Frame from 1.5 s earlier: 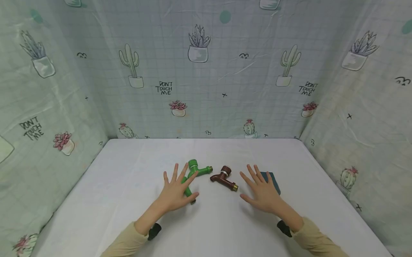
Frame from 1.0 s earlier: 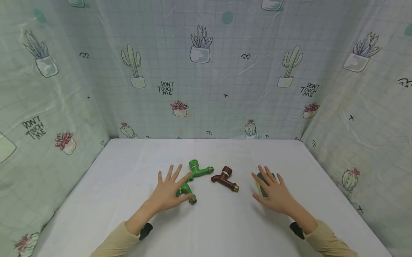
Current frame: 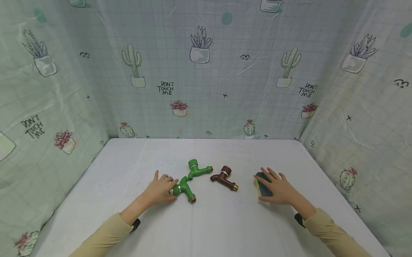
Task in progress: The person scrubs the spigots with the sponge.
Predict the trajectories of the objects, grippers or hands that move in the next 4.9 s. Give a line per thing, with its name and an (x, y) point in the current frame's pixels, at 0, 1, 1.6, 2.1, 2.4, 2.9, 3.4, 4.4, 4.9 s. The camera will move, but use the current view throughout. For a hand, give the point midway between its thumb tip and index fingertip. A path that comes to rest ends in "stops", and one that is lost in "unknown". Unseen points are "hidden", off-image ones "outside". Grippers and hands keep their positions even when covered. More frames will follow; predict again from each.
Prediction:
green spigot: (184, 187) (187, 187) (197, 183) (206, 182) (207, 181) (213, 199) (213, 191) (212, 200) (213, 189)
blue and yellow sponge: (263, 184) (265, 185) (258, 182) (237, 187) (224, 193) (223, 184) (223, 175) (220, 185) (223, 172)
left hand: (176, 190) (178, 187) (188, 183) (195, 182) (199, 182) (202, 183) stops
right hand: (256, 188) (256, 192) (251, 186) (232, 194) (222, 201) (220, 192) (221, 182) (218, 192) (221, 179)

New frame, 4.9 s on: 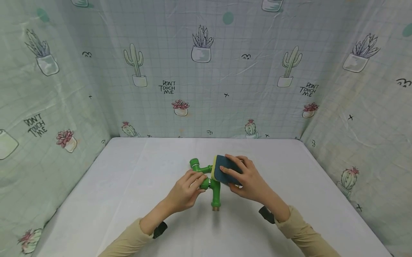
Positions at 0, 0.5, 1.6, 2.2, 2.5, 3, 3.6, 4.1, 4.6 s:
green spigot: (215, 188) (213, 200) (215, 190) (215, 189) (209, 180) (215, 179) (210, 182) (208, 188) (210, 194)
blue and yellow sponge: (226, 171) (222, 184) (225, 173) (227, 173) (227, 186) (235, 184) (229, 184) (227, 181) (226, 180)
right hand: (223, 178) (219, 193) (222, 180) (223, 181) (223, 193) (229, 191) (224, 192) (222, 190) (221, 188)

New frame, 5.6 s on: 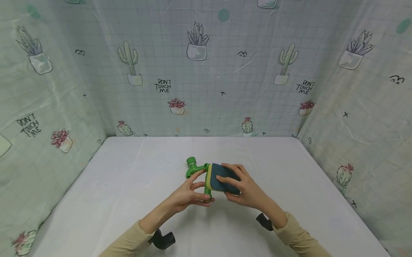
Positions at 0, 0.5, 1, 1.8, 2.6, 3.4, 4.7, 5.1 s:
green spigot: (207, 190) (206, 178) (206, 177) (204, 175) (203, 176) (205, 179) (202, 176) (205, 180)
left hand: (206, 182) (203, 182) (203, 180) (202, 178) (202, 174) (204, 181) (200, 176) (202, 181)
right hand: (219, 187) (226, 181) (222, 183) (225, 185) (222, 184) (219, 177) (223, 186) (224, 186)

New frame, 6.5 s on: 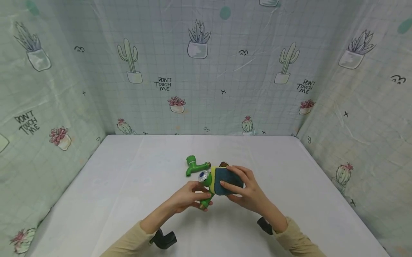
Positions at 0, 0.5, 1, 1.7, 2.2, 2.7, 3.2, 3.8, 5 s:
green spigot: (207, 183) (214, 193) (209, 182) (203, 173) (203, 179) (201, 178) (203, 176) (204, 174) (201, 171)
blue and yellow sponge: (226, 181) (220, 173) (227, 169) (227, 171) (224, 175) (222, 177) (221, 179) (224, 183) (230, 187)
left hand: (210, 194) (212, 198) (204, 182) (197, 166) (201, 172) (202, 174) (207, 177) (204, 173) (195, 166)
right hand: (222, 191) (216, 181) (222, 175) (222, 177) (218, 181) (215, 185) (217, 190) (220, 194) (223, 195)

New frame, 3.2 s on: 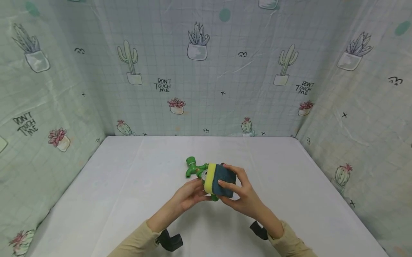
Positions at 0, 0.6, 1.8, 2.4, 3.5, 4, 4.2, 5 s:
green spigot: (202, 177) (203, 175) (200, 172) (203, 182) (218, 195) (212, 183) (211, 181) (213, 187)
blue and yellow sponge: (220, 180) (223, 183) (230, 187) (229, 186) (232, 178) (229, 179) (230, 177) (235, 166)
left hand: (207, 178) (203, 174) (195, 167) (201, 171) (212, 188) (203, 173) (203, 173) (204, 178)
right hand: (217, 191) (219, 194) (223, 195) (224, 194) (226, 186) (224, 187) (225, 185) (233, 171)

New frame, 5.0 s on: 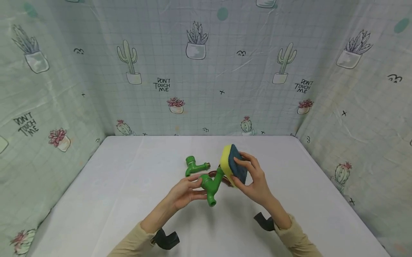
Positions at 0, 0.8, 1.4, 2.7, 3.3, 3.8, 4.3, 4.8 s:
green spigot: (212, 186) (216, 191) (213, 189) (205, 173) (203, 171) (205, 175) (203, 171) (205, 181)
blue and yellow sponge: (234, 165) (231, 169) (230, 172) (224, 182) (223, 188) (230, 178) (223, 186) (229, 181)
left hand: (203, 177) (214, 189) (210, 188) (205, 177) (202, 171) (203, 171) (200, 170) (200, 176)
right hand: (232, 170) (228, 175) (227, 177) (220, 189) (217, 195) (224, 185) (217, 195) (224, 189)

